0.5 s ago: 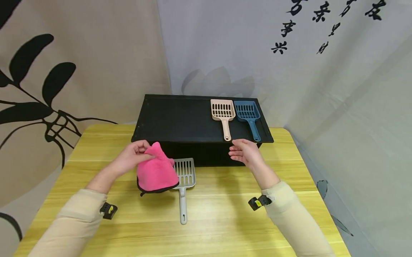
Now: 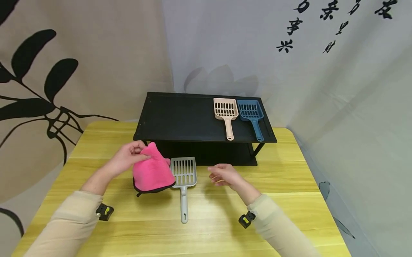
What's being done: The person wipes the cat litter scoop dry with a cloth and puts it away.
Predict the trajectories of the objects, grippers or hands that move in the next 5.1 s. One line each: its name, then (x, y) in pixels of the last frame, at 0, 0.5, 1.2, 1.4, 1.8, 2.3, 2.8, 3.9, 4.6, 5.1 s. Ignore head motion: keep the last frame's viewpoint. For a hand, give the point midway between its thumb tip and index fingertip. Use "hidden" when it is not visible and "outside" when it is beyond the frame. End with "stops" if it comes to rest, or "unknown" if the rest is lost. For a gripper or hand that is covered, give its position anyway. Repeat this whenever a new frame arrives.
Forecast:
pink cloth with black trim: (153, 173) (152, 173) (151, 176) (150, 175) (150, 175) (152, 175) (157, 175) (166, 166) (169, 166) (180, 178)
white litter scoop: (183, 182) (183, 182) (182, 182) (182, 182) (183, 182) (191, 175) (204, 175) (209, 178) (209, 176) (206, 173)
left hand: (145, 155) (144, 156) (144, 159) (143, 159) (143, 159) (146, 158) (152, 158) (168, 150) (171, 154) (197, 179)
right hand: (205, 170) (186, 192) (181, 199) (179, 200) (180, 200) (195, 183) (213, 182) (220, 183) (220, 181) (215, 177)

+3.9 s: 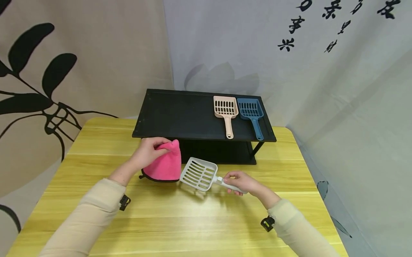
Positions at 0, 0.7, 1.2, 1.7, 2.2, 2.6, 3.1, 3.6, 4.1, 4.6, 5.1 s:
pink cloth with black trim: (165, 164) (168, 164) (179, 176) (175, 175) (169, 174) (171, 170) (182, 175) (180, 174) (179, 175) (164, 165) (159, 166)
left hand: (167, 148) (171, 152) (196, 177) (188, 176) (180, 162) (180, 154) (197, 163) (191, 158) (187, 157) (167, 149) (162, 149)
right hand: (219, 182) (219, 179) (214, 176) (214, 176) (218, 175) (218, 179) (212, 178) (209, 180) (213, 182) (223, 189) (225, 183)

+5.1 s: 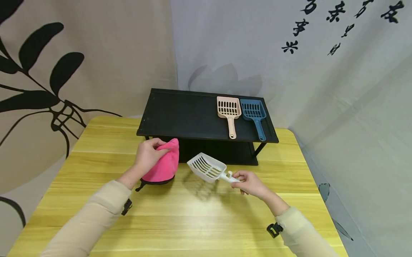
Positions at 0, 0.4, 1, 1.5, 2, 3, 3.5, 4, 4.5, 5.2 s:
pink cloth with black trim: (163, 165) (172, 168) (184, 177) (175, 171) (168, 165) (186, 161) (177, 166) (191, 167) (191, 176) (182, 179)
white litter scoop: (215, 171) (211, 171) (207, 167) (207, 167) (212, 171) (207, 183) (208, 183) (206, 185) (208, 190) (224, 177)
left hand: (166, 148) (177, 152) (189, 159) (178, 152) (170, 147) (197, 162) (185, 155) (192, 160) (196, 168) (184, 163)
right hand: (227, 183) (222, 182) (215, 178) (219, 179) (224, 182) (218, 183) (222, 185) (222, 185) (226, 186) (241, 178)

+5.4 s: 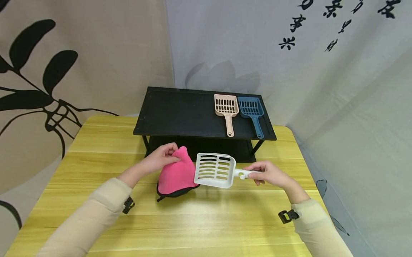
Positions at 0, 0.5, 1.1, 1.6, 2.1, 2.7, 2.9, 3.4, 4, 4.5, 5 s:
pink cloth with black trim: (177, 175) (169, 171) (165, 174) (165, 176) (165, 176) (167, 176) (166, 176) stops
white litter scoop: (225, 171) (216, 151) (203, 129) (199, 126) (200, 123) (199, 122) (199, 121) (199, 116) (199, 116) (199, 113) (199, 111)
left hand: (175, 158) (166, 154) (162, 156) (163, 158) (164, 159) (166, 159) (166, 159) stops
right hand: (242, 174) (233, 158) (217, 140) (210, 137) (209, 137) (212, 145) (209, 142) (206, 139) (204, 145) (199, 141) (201, 139)

